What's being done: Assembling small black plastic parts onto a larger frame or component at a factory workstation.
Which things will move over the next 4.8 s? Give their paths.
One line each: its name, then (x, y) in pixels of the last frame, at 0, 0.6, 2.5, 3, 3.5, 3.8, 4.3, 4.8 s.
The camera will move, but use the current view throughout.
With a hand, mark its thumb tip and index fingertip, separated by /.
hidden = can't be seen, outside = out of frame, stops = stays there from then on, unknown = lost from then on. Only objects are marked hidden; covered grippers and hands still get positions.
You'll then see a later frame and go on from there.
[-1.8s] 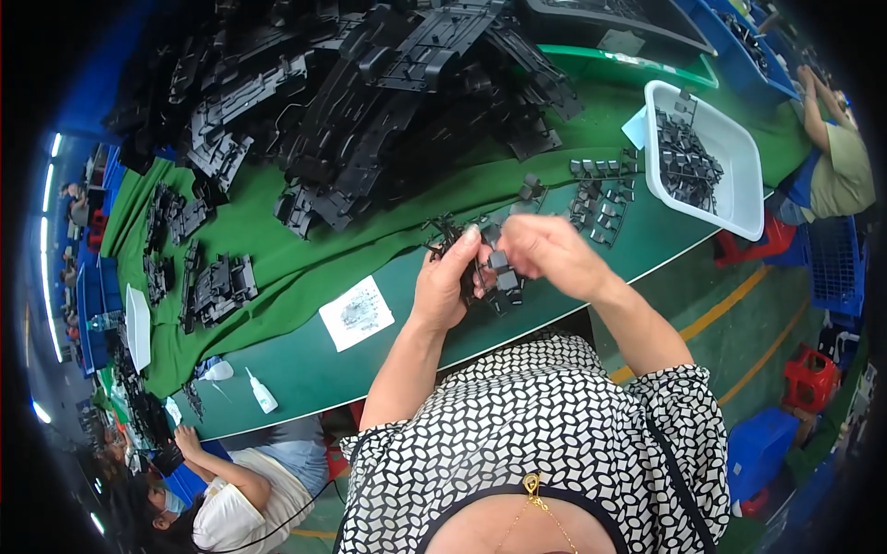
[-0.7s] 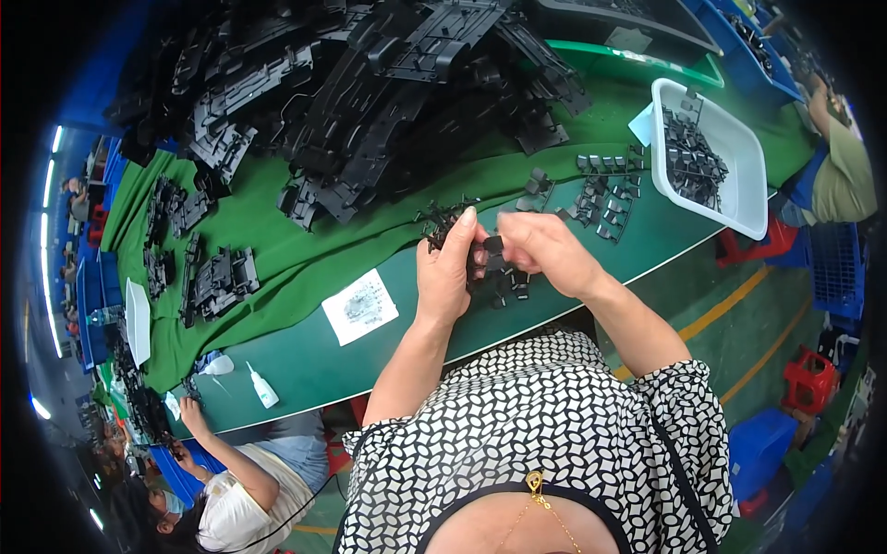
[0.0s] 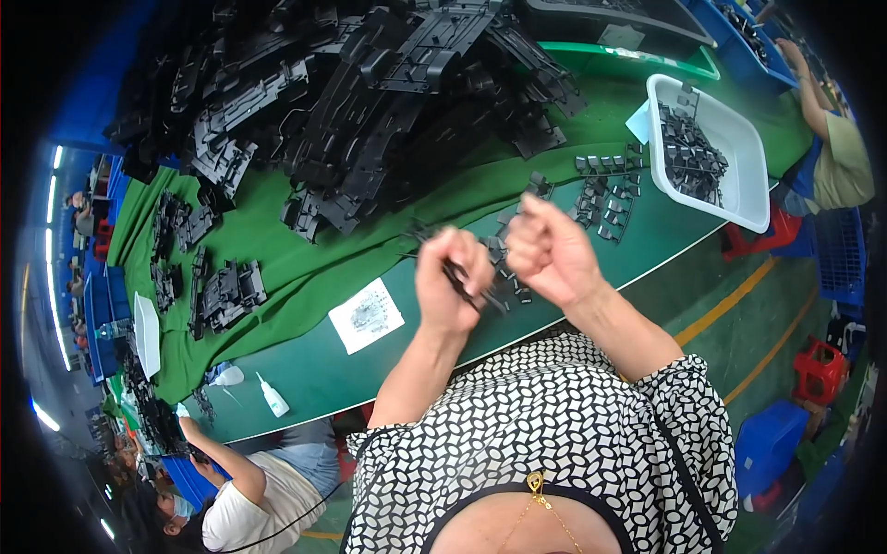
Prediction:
bunch of black plastic sprues: (443, 258) (449, 233) (496, 244) (491, 239) (489, 261) (436, 255) (436, 248) (448, 248)
black sprue strip with square tabs: (536, 188) (536, 188) (536, 188) (536, 188) (536, 188) (536, 188) (533, 187) (520, 195)
left hand: (443, 230)/(453, 262) (475, 222)/(487, 247) (517, 236)/(520, 261) (514, 234)/(520, 251) (503, 228)/(509, 246) (425, 210)/(431, 247) (421, 213)/(439, 219) (455, 217)/(473, 239)
right hand: (529, 202)/(540, 237) (501, 228)/(497, 260) (550, 203)/(567, 221) (523, 210)/(532, 237) (516, 226)/(507, 243) (537, 200)/(547, 231) (555, 200)/(548, 191) (543, 219)/(542, 208)

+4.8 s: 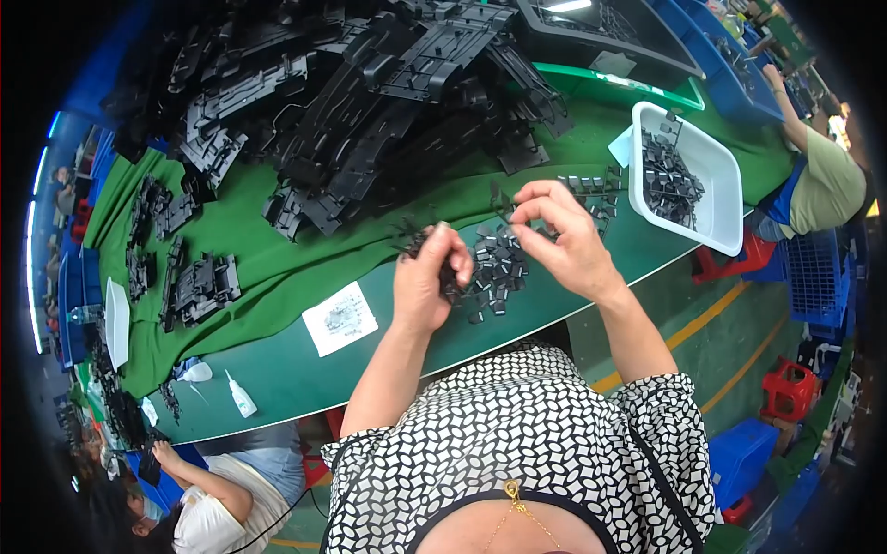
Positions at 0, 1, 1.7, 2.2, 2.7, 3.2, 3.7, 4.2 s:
black sprue strip with square tabs: (504, 208) (441, 287) (472, 299) (461, 269) (481, 276) hidden hidden hidden
left hand: (440, 224)/(455, 248) (429, 235)/(432, 270) (455, 242)/(460, 279) (423, 221)/(435, 249) (465, 239)/(471, 263) (435, 226)/(444, 256) (479, 252)/(475, 271) (420, 229)/(437, 252)
right hand: (525, 233)/(524, 222) (523, 214)/(529, 247) (483, 239)/(484, 275) (482, 246)/(475, 280) (485, 242)/(473, 268) (499, 229)/(487, 251) (487, 241)/(483, 273) (479, 250)/(472, 246)

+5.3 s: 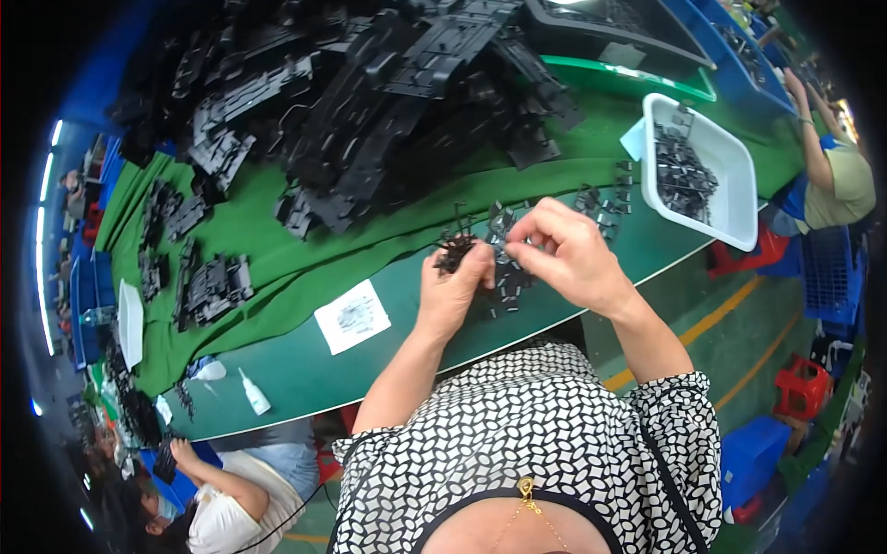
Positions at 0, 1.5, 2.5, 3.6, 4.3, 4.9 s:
bunch of black plastic sprues: (455, 249) (417, 254) (450, 248) (449, 243) (427, 252) (438, 251)
black sprue strip with square tabs: hidden (451, 267) (491, 275) hidden hidden hidden
left hand: (482, 245)/(483, 264) (421, 226)/(434, 263) (476, 245)/(481, 269) (470, 237)/(478, 254) (434, 247)/(446, 274) (450, 234)/(459, 266)
right hand: (523, 248)/(526, 239) (512, 237)/(515, 270) (495, 246)/(490, 276) (493, 232)/(492, 259) (492, 244)/(490, 234) (578, 224)/(591, 215)

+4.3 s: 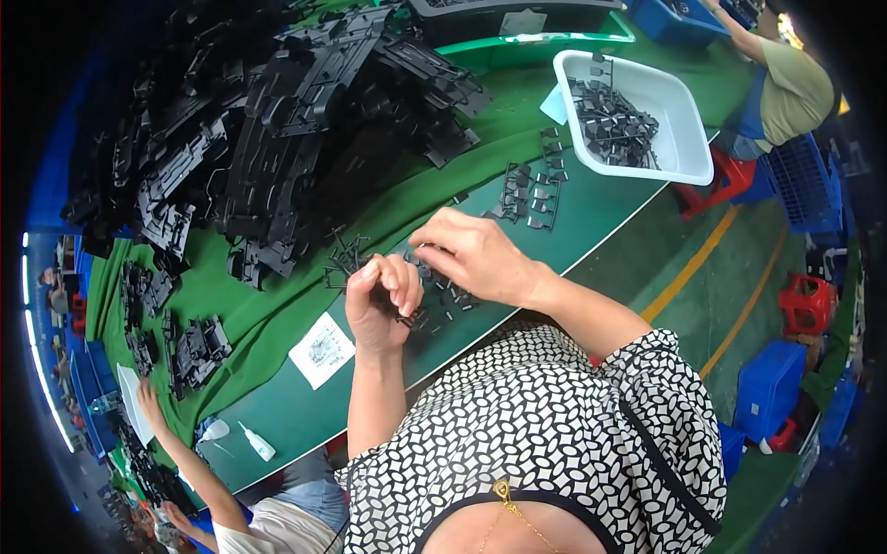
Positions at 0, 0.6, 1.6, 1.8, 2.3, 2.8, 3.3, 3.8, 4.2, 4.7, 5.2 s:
bunch of black plastic sprues: (363, 274) (376, 269) (389, 266) (375, 269) (384, 270) (381, 273) (365, 281) (376, 264) (372, 265) (347, 280) (382, 263)
black sprue strip with square tabs: (516, 191) (518, 183) (430, 283) (423, 269) (431, 286) (420, 274) (386, 298) (414, 298) (413, 317) (396, 279) (422, 280)
left hand: (368, 268)/(386, 290) (383, 251)/(401, 279) (407, 249)/(428, 261) (390, 256)/(410, 271) (395, 260)/(415, 283) (398, 256)/(410, 276) (359, 256)/(380, 295) (390, 255)/(414, 271) (379, 254)/(392, 285) (339, 253)/(369, 266) (405, 251)/(419, 269)
right hand: (429, 249)/(425, 239) (519, 205)/(530, 192) (435, 277)/(435, 263) (441, 232)/(446, 237) (421, 245)/(428, 272) (420, 263)/(422, 288) (440, 231)/(445, 256) (417, 250)/(436, 279) (427, 235)/(442, 265) (415, 253)/(419, 285) (415, 245)/(421, 273)

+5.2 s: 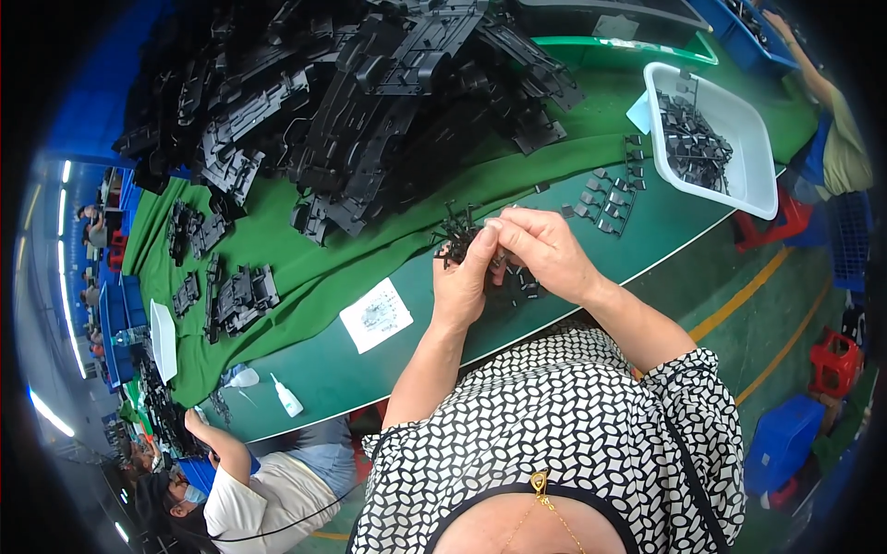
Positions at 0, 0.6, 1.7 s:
right hand: (498, 224)/(498, 253) (502, 226)/(497, 250) (504, 221)/(520, 251)

